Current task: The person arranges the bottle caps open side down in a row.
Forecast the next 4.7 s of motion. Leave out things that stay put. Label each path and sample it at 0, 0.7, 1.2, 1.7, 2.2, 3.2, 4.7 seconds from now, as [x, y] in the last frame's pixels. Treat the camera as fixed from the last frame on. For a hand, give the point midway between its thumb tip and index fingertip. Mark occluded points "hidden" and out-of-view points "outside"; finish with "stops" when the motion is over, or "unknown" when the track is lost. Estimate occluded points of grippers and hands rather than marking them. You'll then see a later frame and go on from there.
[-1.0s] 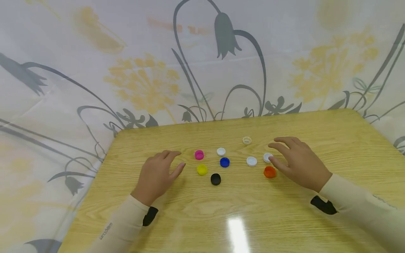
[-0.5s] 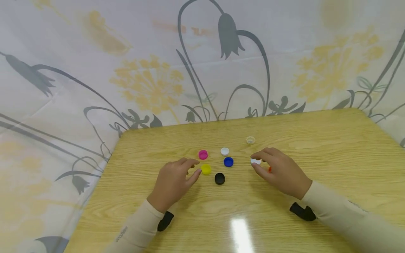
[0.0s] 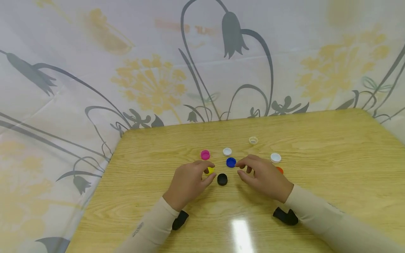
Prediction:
left hand: [217, 171] [218, 177] [220, 178] [221, 183] [222, 185] [223, 181] [224, 174]
right hand: [238, 169] [229, 173] [226, 178] [227, 180] [226, 183] [225, 180] [225, 172]

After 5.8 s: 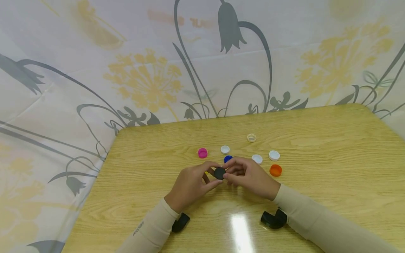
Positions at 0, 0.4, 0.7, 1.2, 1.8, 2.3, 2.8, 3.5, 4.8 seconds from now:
black bottle cap: [220, 173] [219, 175] [218, 174] [207, 182] [200, 185] [194, 189] stops
left hand: [223, 174] [222, 176] [221, 176] [209, 183] [203, 188] [196, 191] [195, 192] [195, 192] [201, 166]
right hand: [224, 173] [223, 175] [221, 175] [211, 182] [205, 186] [198, 190] [198, 191] [199, 190] [211, 165]

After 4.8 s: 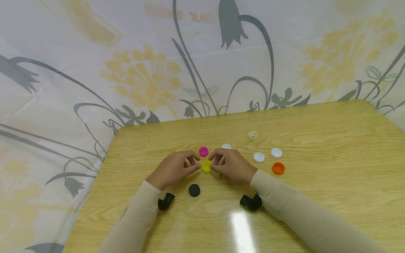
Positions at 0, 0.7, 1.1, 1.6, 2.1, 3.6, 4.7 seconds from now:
yellow bottle cap: [206, 167] [206, 167] [205, 168] [205, 168] [206, 163] [206, 159] [206, 156]
left hand: [202, 165] [206, 167] [206, 169] [206, 168] [206, 165] [206, 161] [207, 158]
right hand: [212, 164] [211, 167] [211, 168] [210, 168] [210, 165] [208, 159] [209, 154]

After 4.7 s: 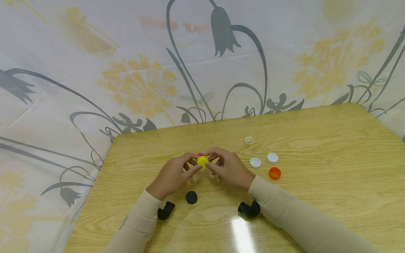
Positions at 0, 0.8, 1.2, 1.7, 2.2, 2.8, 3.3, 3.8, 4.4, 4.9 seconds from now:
yellow bottle cap: [202, 162] [202, 166] [203, 174] [203, 186] [203, 192] [203, 195] stops
left hand: [204, 164] [203, 169] [205, 178] [203, 189] [204, 195] [204, 197] [204, 198] [203, 187] [196, 155] [199, 158]
right hand: [206, 160] [204, 167] [205, 176] [205, 188] [205, 195] [206, 197] [206, 197] [207, 188] [203, 158] [202, 157]

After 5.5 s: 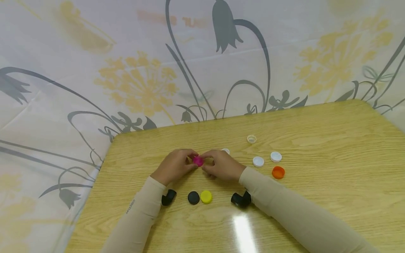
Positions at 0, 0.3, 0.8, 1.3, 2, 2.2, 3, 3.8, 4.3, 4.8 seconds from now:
pink bottle cap: [198, 161] [198, 160] [197, 152] [199, 151] [199, 150] [200, 149] [200, 147] [212, 162] [217, 175] [218, 187]
left hand: [200, 161] [200, 160] [200, 152] [201, 151] [201, 147] [202, 149] [202, 150] [214, 165] [218, 179] [219, 190]
right hand: [201, 163] [201, 160] [202, 154] [202, 153] [202, 150] [202, 149] [201, 150] [212, 165] [218, 179] [219, 189]

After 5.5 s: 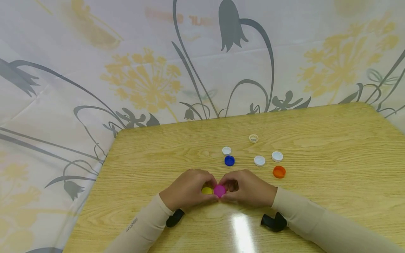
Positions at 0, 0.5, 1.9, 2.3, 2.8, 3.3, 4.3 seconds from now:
left hand: [220, 193] [219, 194] [217, 185] [216, 171] [224, 162] [224, 159] [226, 163]
right hand: [220, 193] [221, 194] [221, 191] [225, 166] [232, 158] [231, 161] [232, 162]

